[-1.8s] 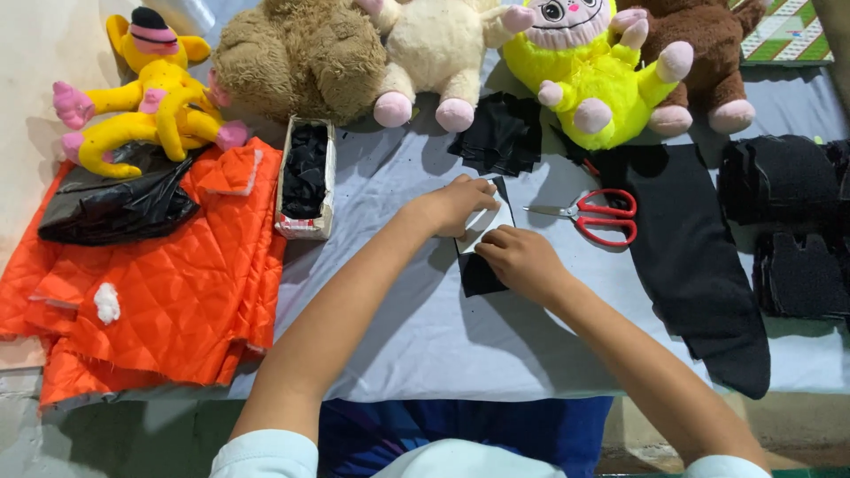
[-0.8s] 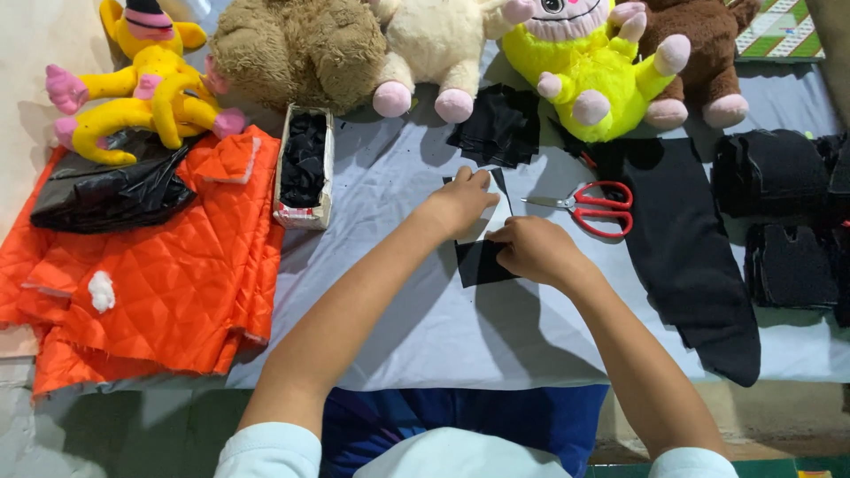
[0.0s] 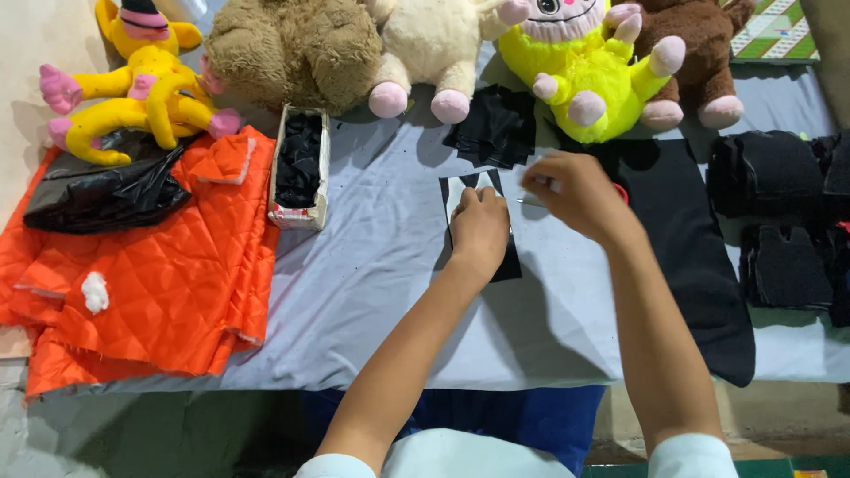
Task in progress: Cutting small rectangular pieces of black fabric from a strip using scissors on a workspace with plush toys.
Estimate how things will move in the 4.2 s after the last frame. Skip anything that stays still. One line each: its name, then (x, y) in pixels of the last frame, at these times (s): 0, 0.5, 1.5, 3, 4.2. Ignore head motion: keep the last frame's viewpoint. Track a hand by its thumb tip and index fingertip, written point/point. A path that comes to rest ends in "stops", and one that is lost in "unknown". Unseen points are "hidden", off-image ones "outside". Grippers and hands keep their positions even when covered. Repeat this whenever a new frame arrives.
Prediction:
left hand: (478, 235)/(489, 214) (488, 255)/(492, 240) (488, 257)/(489, 232) (490, 261)/(489, 229) (496, 257)/(503, 202)
right hand: (530, 187)/(522, 182) (452, 200)/(445, 198) (456, 184)/(452, 184) (455, 189)/(452, 185) (473, 183)/(471, 184)

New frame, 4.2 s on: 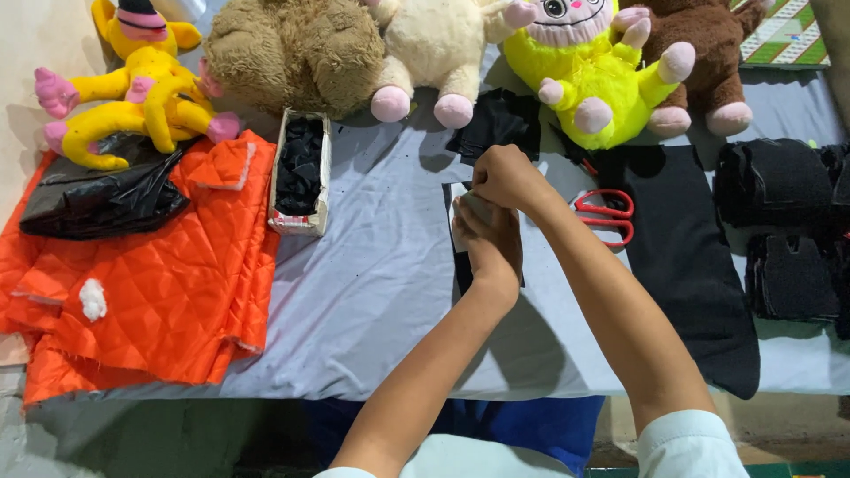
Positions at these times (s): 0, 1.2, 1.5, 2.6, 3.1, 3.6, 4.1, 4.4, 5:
white paper template: (460, 222) (460, 222) (460, 222) (460, 222) (480, 223) (467, 217) (435, 204) (428, 209) (428, 209)
small yellow-green chalk: hidden hidden hidden hidden (496, 237) (515, 194) (531, 183) (519, 191) (447, 208)
left hand: (498, 264)/(505, 208) (499, 252)/(503, 206) (503, 251)/(503, 203) (488, 258)/(503, 215) (468, 209)/(488, 209) (452, 211)/(465, 216) (408, 189)/(424, 187) (430, 194)/(445, 189) (430, 195)/(444, 196)
right hand: (475, 189)/(474, 190) (475, 189)/(467, 191) (479, 192)/(470, 194) (509, 160)/(504, 158) (500, 241)/(494, 233) (521, 197)/(522, 191) (533, 185)/(535, 181) (524, 192)/(523, 184) (453, 207)/(449, 204)

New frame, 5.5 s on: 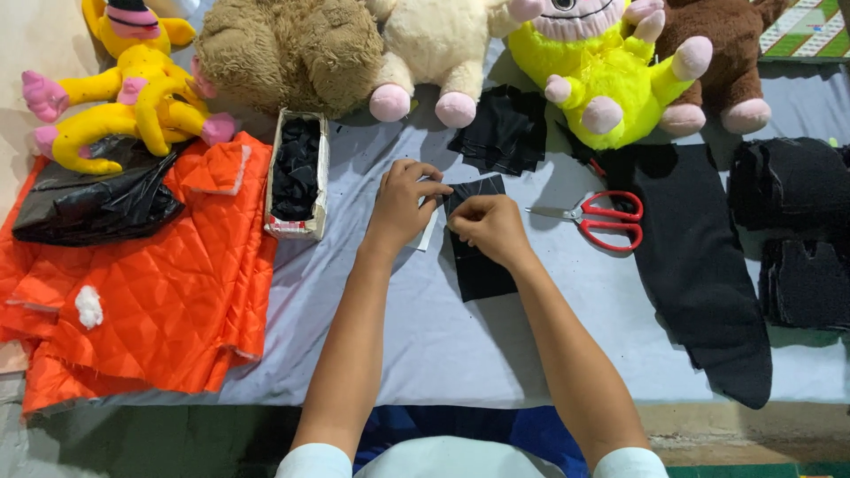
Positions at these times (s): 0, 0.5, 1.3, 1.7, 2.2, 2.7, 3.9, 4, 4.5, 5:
red-handled scissors: (596, 218) (596, 218) (596, 218) (596, 218) (596, 218) (596, 218) (596, 218) (603, 238) (616, 245) (609, 216)
small black fabric piece: (475, 259) (475, 259) (475, 259) (475, 259) (475, 259) (514, 254) (504, 281) (498, 276) (499, 260) (505, 223)
small yellow-green chalk: hidden hidden (479, 202) (454, 199) (422, 195) (390, 192) stops
left hand: (432, 194)/(449, 196) (435, 195)/(449, 196) (482, 208)/(489, 191) (430, 180)/(430, 180) (419, 185)/(419, 169) (478, 213)/(470, 189) (472, 221)/(470, 203) (469, 221)/(461, 213) (466, 194)/(476, 213) (451, 181)/(467, 188)
right hand: (457, 219)/(450, 217) (456, 217)/(450, 211) (489, 201)/(489, 195) (517, 187)/(518, 180) (592, 186)/(589, 177) (584, 183)/(585, 176) (587, 189)/(585, 178) (590, 207)/(587, 190) (577, 230)/(555, 208) (571, 227)/(560, 195)

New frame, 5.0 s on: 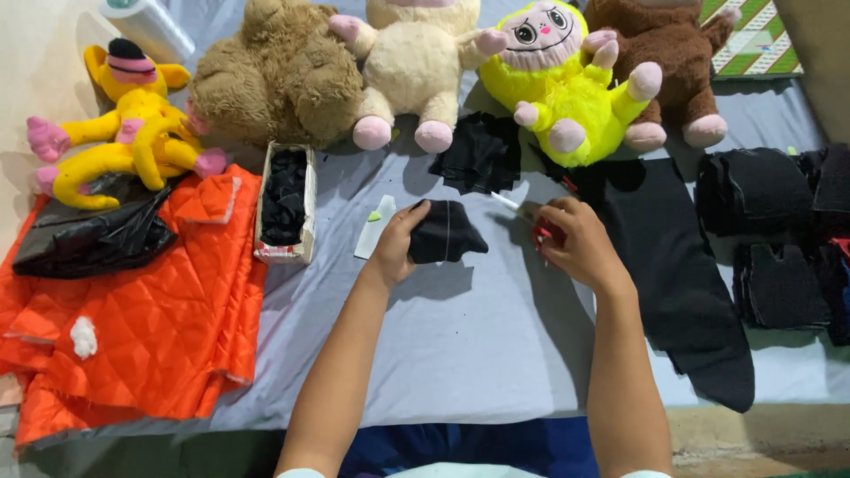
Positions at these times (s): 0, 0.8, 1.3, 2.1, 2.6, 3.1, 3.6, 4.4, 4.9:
red-handled scissors: (538, 223) (492, 235) (518, 221) (522, 239) (507, 259) (503, 261) (502, 261) (492, 260) (492, 263)
small black fabric piece: (444, 232) (428, 213) (461, 225) (436, 220) (409, 201) (437, 219) stops
left hand: (428, 203)/(443, 209) (420, 199)/(413, 162) (443, 210)/(449, 186) (439, 209)/(445, 195) (421, 204)/(409, 168) (455, 234)/(452, 191) stops
right hand: (545, 241)/(533, 212) (490, 224)/(475, 216) (488, 227)/(498, 219) (494, 233)/(486, 215) (481, 266)/(461, 268) (470, 266)/(465, 272) stops

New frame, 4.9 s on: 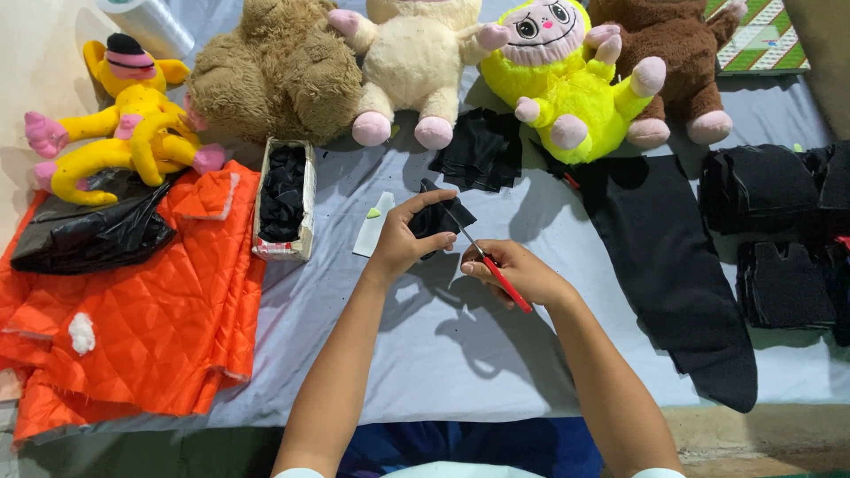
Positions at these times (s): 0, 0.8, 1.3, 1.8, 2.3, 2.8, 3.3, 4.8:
red-handled scissors: (489, 264) (491, 265) (506, 234) (507, 211) (505, 211) (520, 217) (489, 255) (480, 252)
small black fabric piece: (438, 218) (439, 218) (434, 222) (457, 217) (448, 229) (436, 217) (419, 210) (431, 214)
left hand: (455, 236)/(454, 189) (455, 239)/(456, 193) (454, 236)/(452, 190) (444, 214)/(457, 198) (443, 217)/(455, 210) (439, 207)/(440, 188) (436, 211)/(432, 176) (447, 225)/(444, 180)
right hand: (465, 269)/(464, 273) (465, 273)/(461, 275) (485, 212)/(470, 219) (474, 211)/(482, 202) (476, 211)/(482, 203) (494, 203)/(489, 198) (466, 260)/(460, 273) (449, 255)/(459, 263)

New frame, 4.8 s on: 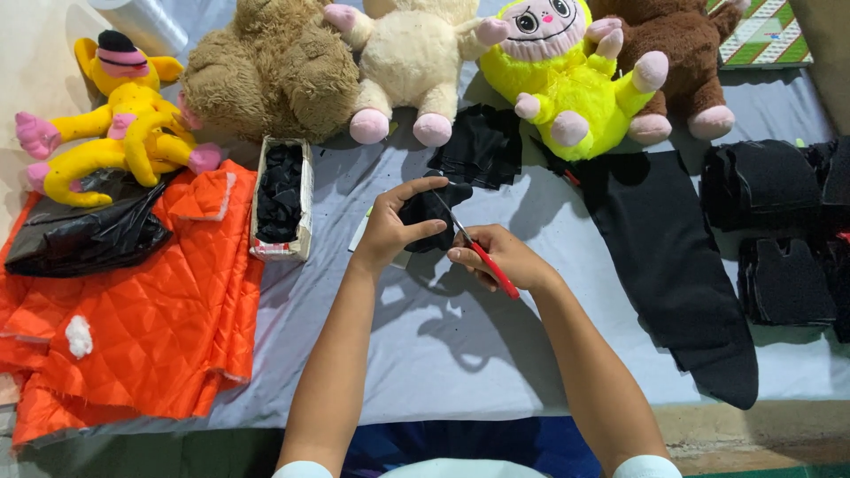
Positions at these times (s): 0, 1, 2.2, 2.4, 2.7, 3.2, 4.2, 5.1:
red-handled scissors: (481, 252) (480, 252) (529, 209) (518, 237) (491, 254) stops
small black fabric piece: (430, 214) (431, 213) (441, 242) (428, 226) (426, 221) (442, 230) stops
left hand: (447, 225)/(444, 180) (446, 226)/(440, 178) (438, 208)/(455, 203) (435, 206)/(441, 181) (435, 212)/(435, 179) (451, 231)/(455, 194) (456, 235)/(459, 195) (456, 241)/(459, 196)
right hand: (449, 256)/(459, 263) (451, 259)/(455, 267) (500, 194)/(501, 191) (489, 230)/(483, 231) (467, 260)/(469, 269) (463, 260)/(472, 271) (460, 260)/(473, 270) (463, 263)/(478, 275)

